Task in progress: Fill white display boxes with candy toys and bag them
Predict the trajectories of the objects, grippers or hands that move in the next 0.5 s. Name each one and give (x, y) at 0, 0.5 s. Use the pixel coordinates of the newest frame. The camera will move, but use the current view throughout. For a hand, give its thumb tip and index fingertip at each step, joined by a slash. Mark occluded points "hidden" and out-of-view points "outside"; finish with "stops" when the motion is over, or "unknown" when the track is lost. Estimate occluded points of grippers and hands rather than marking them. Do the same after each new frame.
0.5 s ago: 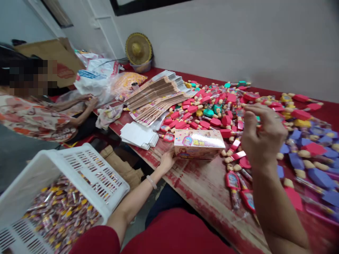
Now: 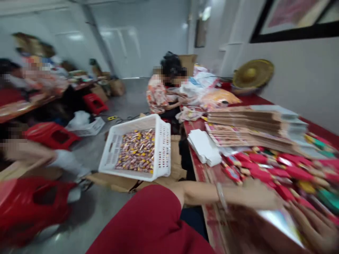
white display box with pink printed lid: (296, 237) outside

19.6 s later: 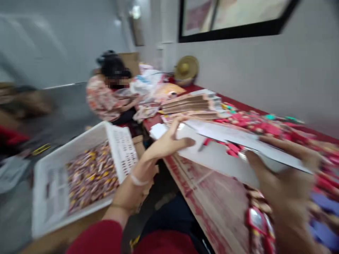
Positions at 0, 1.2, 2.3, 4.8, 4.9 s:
white folding display box: (236, 148) (235, 145) (222, 116) hidden (237, 145)
left hand: (198, 142)/(197, 119) (193, 120)/(197, 116) (221, 132)/(210, 122) (192, 144)/(190, 135) (195, 153)/(185, 141)
right hand: (242, 147)/(265, 135) (313, 148)/(283, 134) (236, 138)/(248, 126) unknown

